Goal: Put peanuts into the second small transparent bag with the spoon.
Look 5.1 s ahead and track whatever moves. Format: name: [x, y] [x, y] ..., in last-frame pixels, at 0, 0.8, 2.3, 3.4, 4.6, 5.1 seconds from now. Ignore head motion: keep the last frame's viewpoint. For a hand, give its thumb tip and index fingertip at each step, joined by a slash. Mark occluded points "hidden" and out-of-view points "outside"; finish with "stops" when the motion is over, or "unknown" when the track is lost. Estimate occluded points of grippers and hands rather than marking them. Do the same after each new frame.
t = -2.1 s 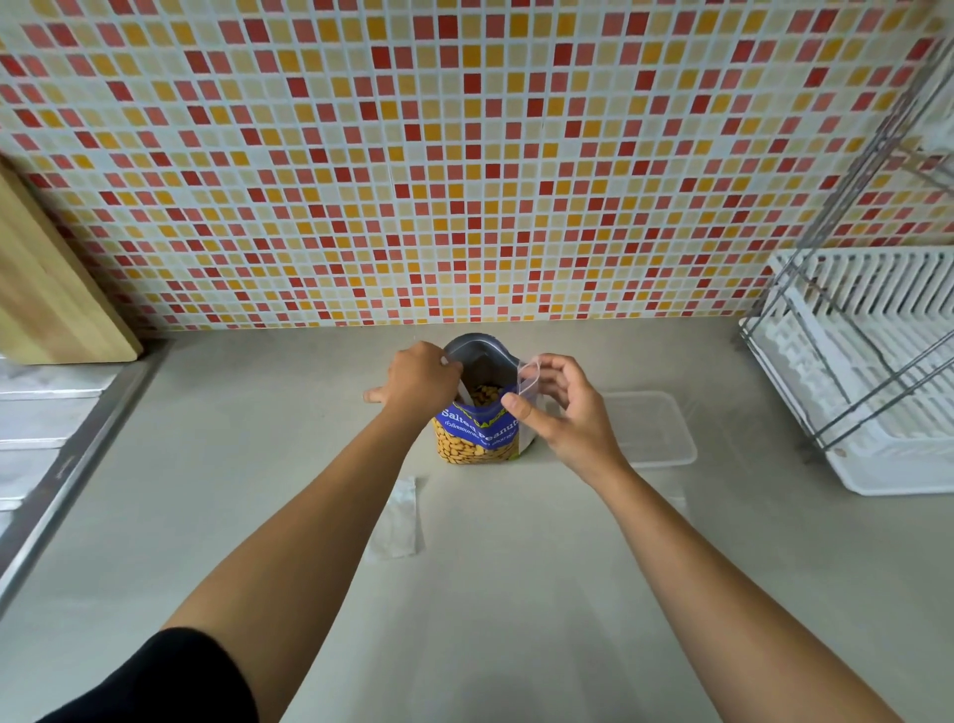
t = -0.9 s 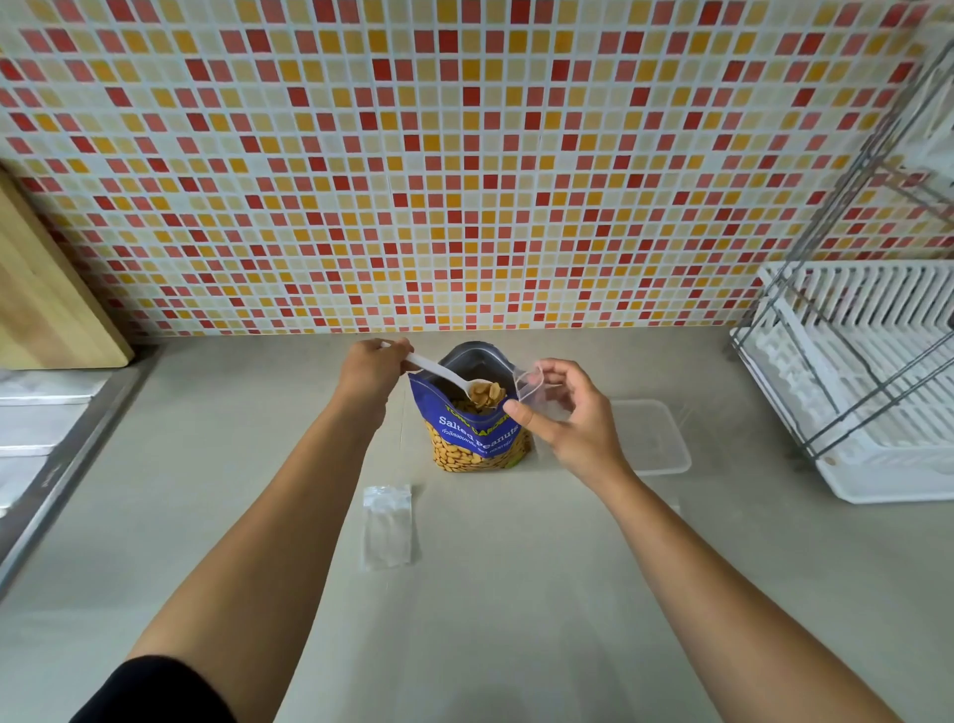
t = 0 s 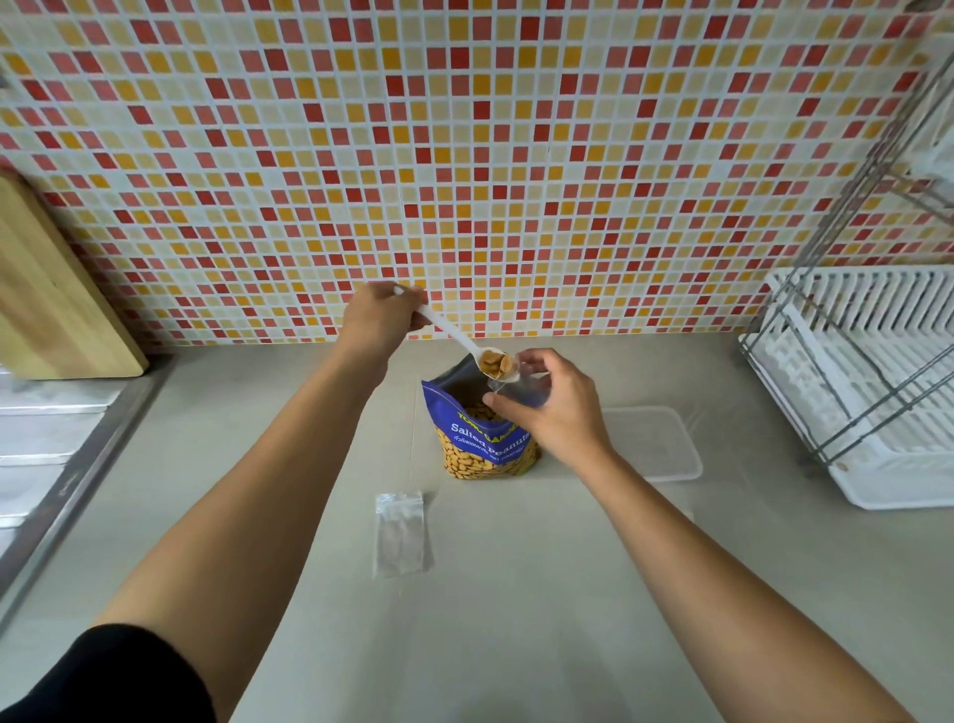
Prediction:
white plastic spoon: [455, 332] [474, 384] [432, 363] [460, 382] [443, 387] [443, 387]
small transparent zip bag: [520, 388] [536, 393] [539, 392] [538, 399] [617, 463] [631, 542]
left hand: [421, 283]/[428, 293] [470, 341]/[464, 350] [391, 323]/[399, 331] [452, 347]/[449, 352] [617, 478]/[619, 494] [626, 546]/[618, 549]
right hand: [484, 395]/[514, 361] [512, 391]/[539, 364] [507, 404]/[535, 362] [507, 376]/[548, 354] [639, 436]/[645, 437] [643, 511]/[647, 513]

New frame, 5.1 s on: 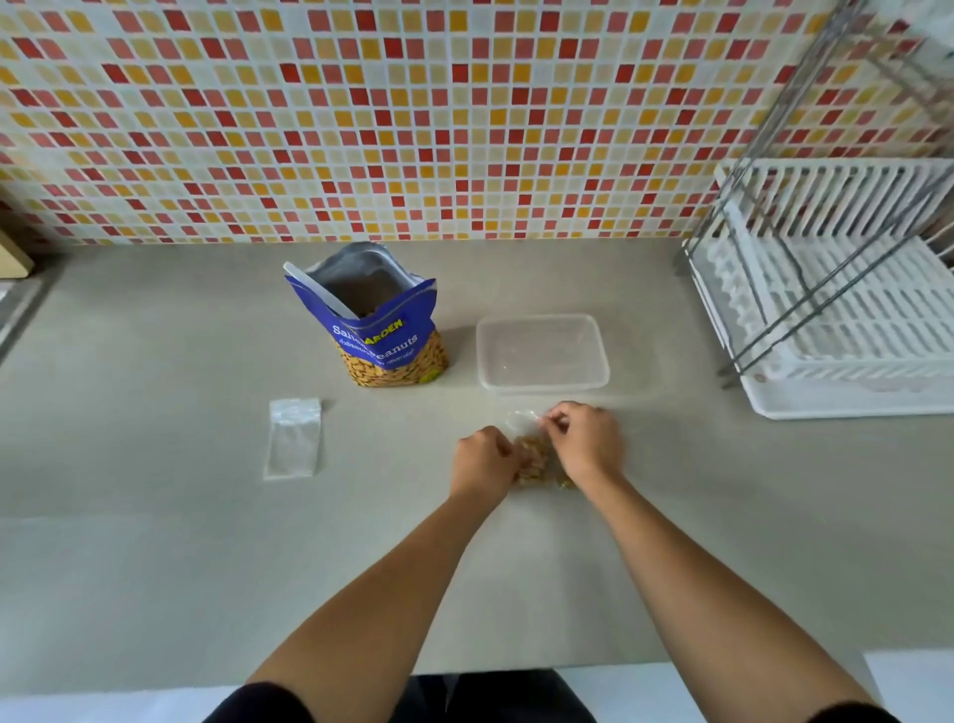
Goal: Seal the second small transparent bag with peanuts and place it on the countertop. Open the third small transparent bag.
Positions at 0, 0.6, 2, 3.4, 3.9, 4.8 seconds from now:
small transparent zip bag: hidden hidden [286, 414] [345, 413] [333, 409] [337, 301]
left hand: [518, 452]/[511, 455] [394, 430]/[388, 436] [272, 432]/[272, 434] [274, 408]/[289, 409] [290, 413]/[287, 396] [306, 314]/[315, 305]
right hand: [543, 418]/[548, 421] [433, 434]/[439, 434] [329, 439]/[358, 417] [348, 417]/[354, 400] [355, 402]/[361, 383] [362, 314]/[397, 282]

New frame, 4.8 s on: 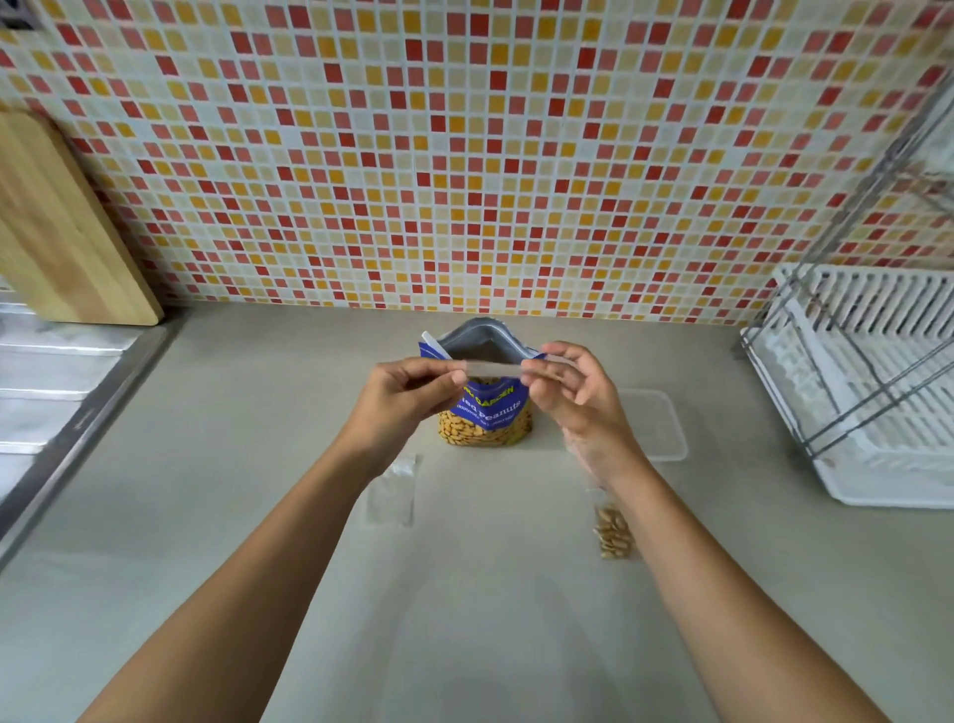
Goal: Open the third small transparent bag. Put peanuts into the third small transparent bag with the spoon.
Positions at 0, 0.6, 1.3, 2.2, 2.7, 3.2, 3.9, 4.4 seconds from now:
white plastic spoon: [435, 346] [435, 346] [435, 346] [435, 346] [435, 346] [464, 338] [467, 337] [432, 318]
small transparent zip bag: [493, 368] [487, 369] [499, 367] [493, 362] [528, 343] [532, 355] stops
left hand: [461, 377]/[472, 370] [457, 362]/[471, 357] [451, 360]/[462, 355] [463, 353]/[472, 355] [441, 324]/[424, 324] [463, 321]/[455, 333] [445, 315]/[452, 324] [404, 298]/[404, 300]
right hand: [527, 381]/[540, 355] [509, 377]/[503, 374] [537, 359]/[539, 358] [461, 394]/[485, 318] [500, 345]/[524, 307] [509, 350]/[528, 325] [513, 357]/[534, 326] [501, 366]/[528, 323]

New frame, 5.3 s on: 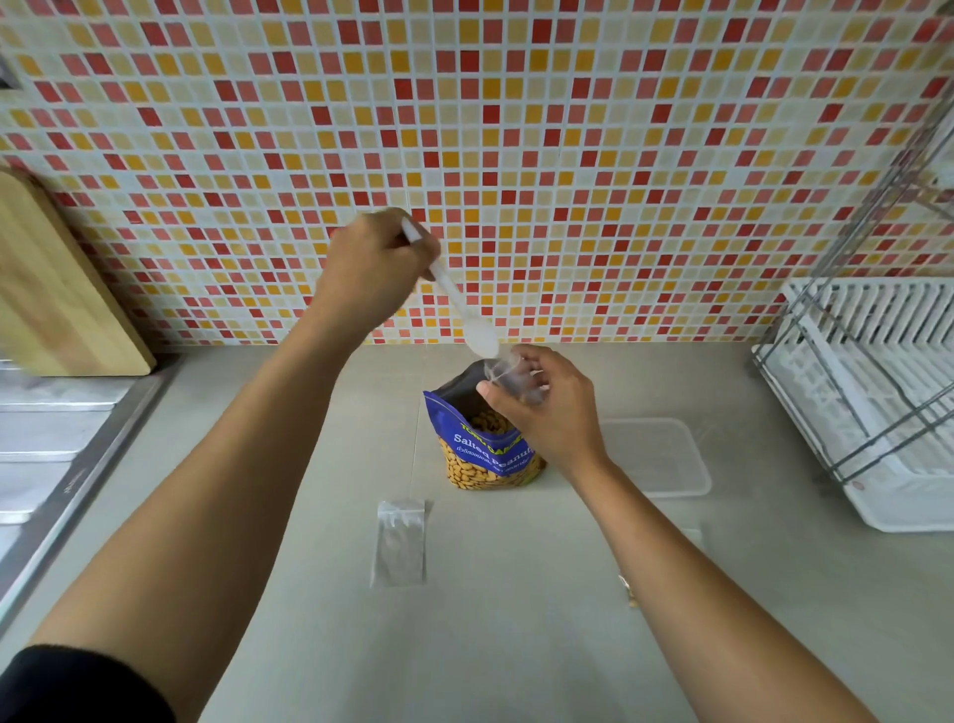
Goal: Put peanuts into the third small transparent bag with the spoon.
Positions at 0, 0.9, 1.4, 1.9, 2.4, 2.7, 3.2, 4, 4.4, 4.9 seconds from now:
white plastic spoon: [452, 292] [484, 393] [458, 381] [434, 338] [465, 307] [464, 384] [457, 389] [448, 396] stops
small transparent zip bag: [516, 382] [554, 403] [557, 392] [528, 393] [515, 389] [533, 402] [553, 395] [587, 543] [597, 566] [596, 567]
left hand: [421, 232]/[429, 243] [468, 367]/[469, 375] [429, 352]/[434, 359] [403, 300]/[395, 302] [444, 248]/[450, 261] [453, 341]/[448, 344] [510, 408]/[509, 382] [592, 561]/[585, 566] [584, 557]/[558, 554] [408, 528]/[401, 524]
right hand: [487, 379]/[512, 350] [530, 399]/[543, 373] [529, 389]/[552, 359] [495, 407]/[523, 364] [483, 390]/[513, 355] [505, 377]/[543, 356] [538, 355]/[568, 360] [603, 515]/[608, 512] [609, 532]/[617, 520] [488, 547]/[497, 522]

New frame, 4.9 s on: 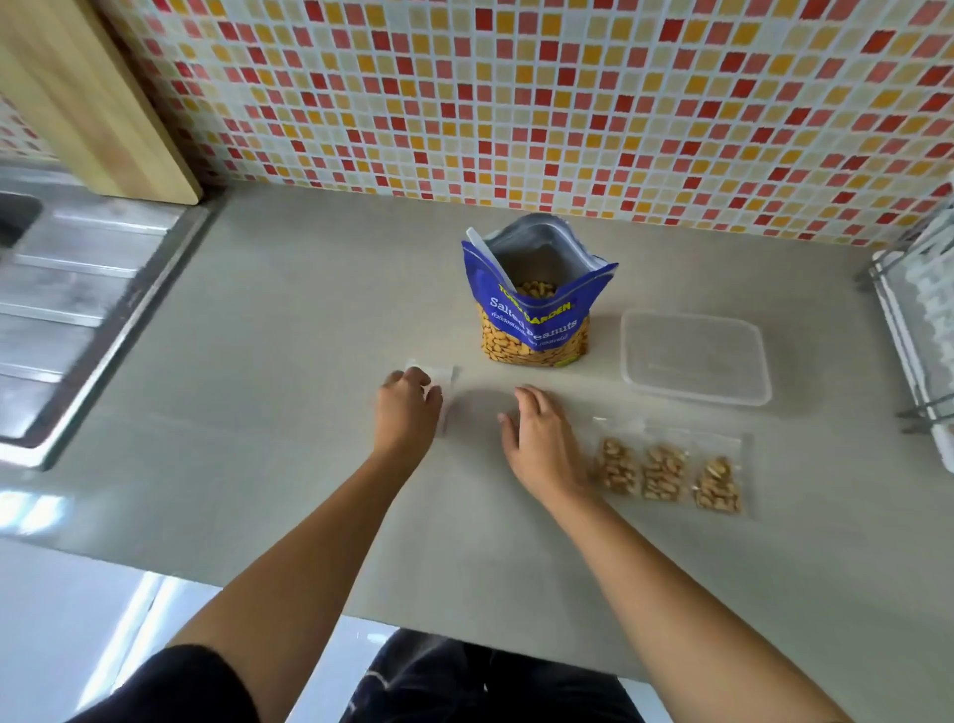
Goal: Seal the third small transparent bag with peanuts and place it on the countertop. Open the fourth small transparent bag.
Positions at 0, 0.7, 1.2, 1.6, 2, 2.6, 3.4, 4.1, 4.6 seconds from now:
small transparent zip bag: [434, 394] [428, 397] [424, 399] [430, 407] [440, 400] [449, 410] [455, 389] [450, 390] [490, 368]
spare small transparent zip bags: [432, 400] [426, 400] [423, 402] [426, 407] [398, 397] [400, 405] [400, 413] stops
left hand: [429, 386]/[422, 383] [407, 406]/[396, 394] [404, 404]/[392, 393] [418, 396]/[419, 395] [391, 396]/[395, 394] [389, 373]/[384, 363] [417, 364]/[431, 362] [416, 376]/[420, 344] [438, 372]/[453, 365]
right hand: [506, 418]/[519, 397] [466, 437]/[498, 405] [463, 435]/[496, 390] [461, 404]/[477, 382] [446, 400]/[450, 391] [458, 388]/[457, 382] [456, 384]/[478, 344] [460, 385]/[476, 346] [531, 359]/[526, 361]

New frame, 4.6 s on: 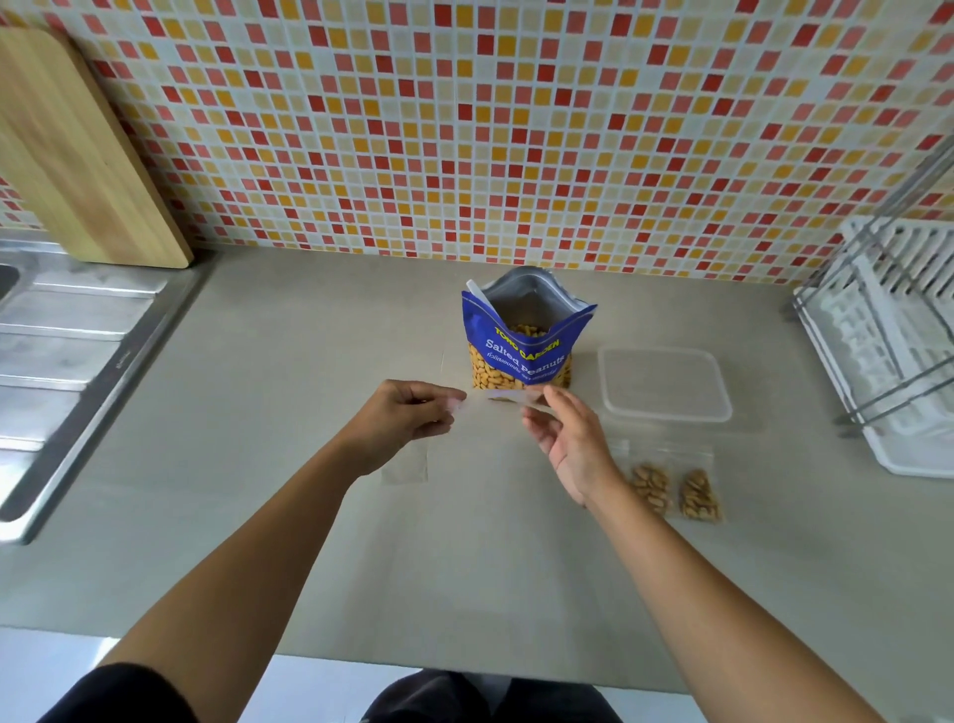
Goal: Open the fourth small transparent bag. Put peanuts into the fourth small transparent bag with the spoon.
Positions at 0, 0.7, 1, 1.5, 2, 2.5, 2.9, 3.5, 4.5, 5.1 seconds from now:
white plastic spoon: [481, 300] [481, 300] [481, 300] [485, 302] [489, 305] [493, 307] [522, 304] [521, 313] [481, 276] [517, 200]
small transparent zip bag: [499, 400] [525, 367] [547, 327] [556, 312] [561, 309] [599, 309] [592, 317] [588, 310] [593, 303] [559, 286]
left hand: [452, 407]/[466, 399] [480, 353]/[489, 356] [500, 313]/[510, 324] [515, 298]/[521, 299] [528, 293]/[535, 296] [489, 280]/[482, 279] [517, 272]/[510, 276] [511, 287]/[516, 297] [444, 236]/[445, 243] [496, 131]/[500, 157]
right hand: [536, 389]/[531, 392] [571, 363]/[568, 357] [596, 326]/[607, 316] [535, 349]/[575, 259] [524, 331]/[547, 272] [566, 311]/[593, 281] [563, 311]/[586, 286] [561, 314]/[584, 285] [559, 309]/[590, 274] [526, 286]/[559, 257]

